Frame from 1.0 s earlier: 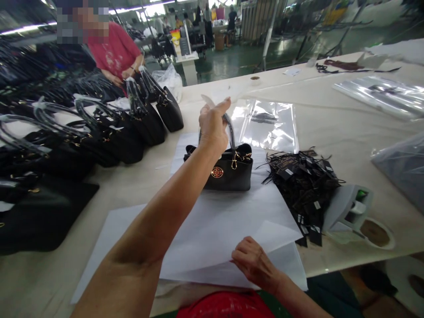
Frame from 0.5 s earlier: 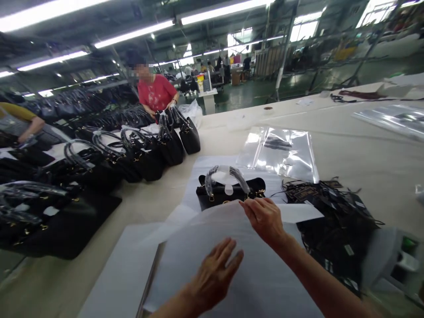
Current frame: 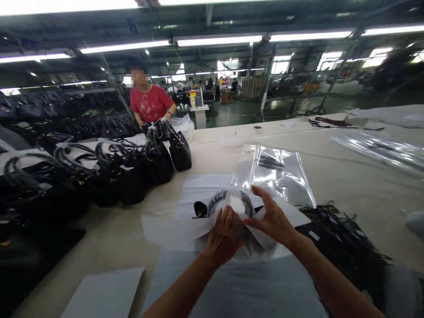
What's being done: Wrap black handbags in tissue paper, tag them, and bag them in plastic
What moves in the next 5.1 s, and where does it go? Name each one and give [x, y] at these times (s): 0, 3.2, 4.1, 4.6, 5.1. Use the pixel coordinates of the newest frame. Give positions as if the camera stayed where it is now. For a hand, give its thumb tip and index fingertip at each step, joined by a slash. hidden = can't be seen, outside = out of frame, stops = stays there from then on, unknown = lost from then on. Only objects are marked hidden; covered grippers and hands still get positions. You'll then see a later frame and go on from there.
black handbag with gold emblem: [229, 225] outside outside outside [230, 317]
white tissue paper sheet: [225, 237] outside outside outside outside
left hand: [245, 240]/[238, 213] [228, 317]/[232, 304] outside outside outside
right hand: [244, 218]/[249, 199] outside outside outside outside

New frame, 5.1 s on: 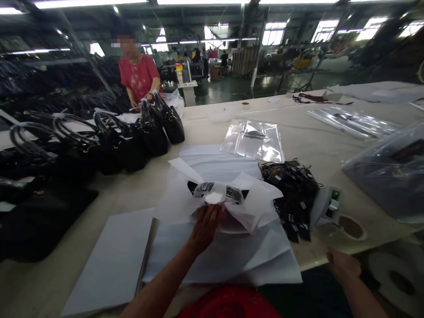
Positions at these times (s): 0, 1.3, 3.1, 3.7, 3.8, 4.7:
black hang tag with string: hidden hidden [316, 217] [246, 277] [239, 277] [226, 283]
left hand: [212, 224]/[221, 212] [206, 224]/[218, 215] [242, 257]/[247, 252] [232, 238]/[241, 242] [227, 240]/[232, 241] [204, 227]/[209, 226]
right hand: [329, 242]/[326, 251] [220, 208]/[220, 228] [319, 229]/[310, 217] [266, 311]/[246, 281] [259, 312]/[239, 283] [247, 314]/[229, 287]

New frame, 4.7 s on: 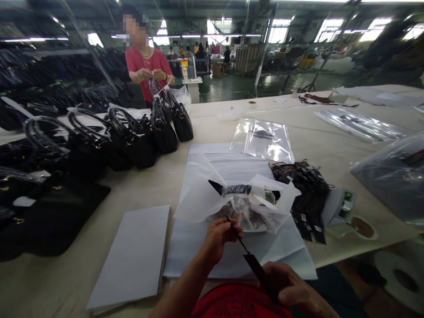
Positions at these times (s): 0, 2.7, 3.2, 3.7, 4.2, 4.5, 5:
black hang tag with string: [261, 276] [233, 226] [235, 225] [239, 234] [231, 234] [234, 229] [224, 229]
left hand: [232, 224]/[234, 222] [220, 197]/[228, 198] [220, 194]/[224, 197] [211, 195]/[213, 200] [216, 213]/[220, 217] [217, 213]/[218, 220] [219, 221]/[214, 222]
right hand: [286, 305]/[262, 281] [226, 198]/[225, 206] [226, 199]/[226, 203] [227, 203]/[225, 206] [227, 206]/[220, 200] [231, 216]/[230, 202] [223, 234]/[224, 228]

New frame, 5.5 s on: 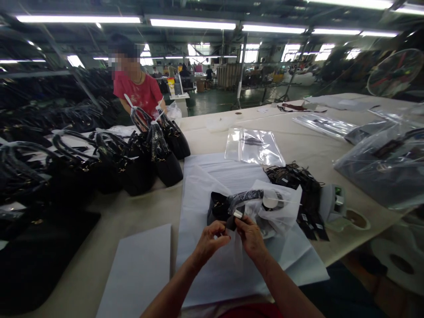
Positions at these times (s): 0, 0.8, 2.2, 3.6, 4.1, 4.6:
black handbag with gold emblem: [245, 213] [245, 213] [245, 213] [253, 215] [234, 186] [366, 160]
white tissue paper sheet: [260, 219] [260, 219] [260, 219] [270, 219] [251, 192] outside
black hang tag with string: [235, 219] [234, 211] [248, 249] [255, 231] hidden hidden
left hand: [227, 238]/[225, 239] [231, 225]/[237, 222] [246, 272]/[255, 267] [256, 201]/[253, 190] unknown
right hand: [235, 220]/[236, 218] [230, 227]/[229, 217] [243, 230]/[242, 231] [260, 254]/[257, 251] [266, 225]/[258, 226] [344, 186]/[335, 176]

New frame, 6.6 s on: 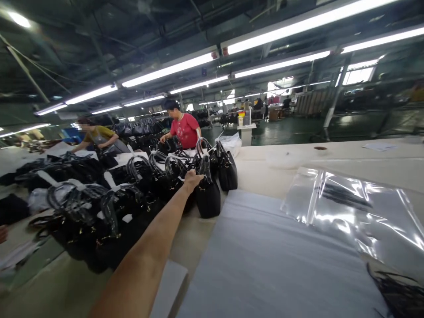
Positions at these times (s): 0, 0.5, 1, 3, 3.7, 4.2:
black handbag with gold emblem: [207, 194] [207, 193] [209, 192] [303, 291] [298, 290] [298, 290]
white tissue paper sheet: [272, 265] [272, 265] [272, 265] [272, 265] outside outside
left hand: [204, 176]/[199, 176] [212, 153]/[210, 155] [202, 148]/[202, 148] [313, 305]/[296, 257] outside outside

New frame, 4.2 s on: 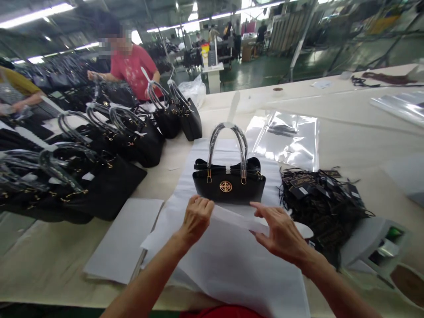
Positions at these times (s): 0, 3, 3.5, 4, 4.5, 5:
black handbag with gold emblem: [229, 184] hidden [222, 236] [222, 231] [222, 223] [218, 223]
white tissue paper sheet: [232, 234] hidden [235, 246] [234, 229] [237, 230] [238, 226]

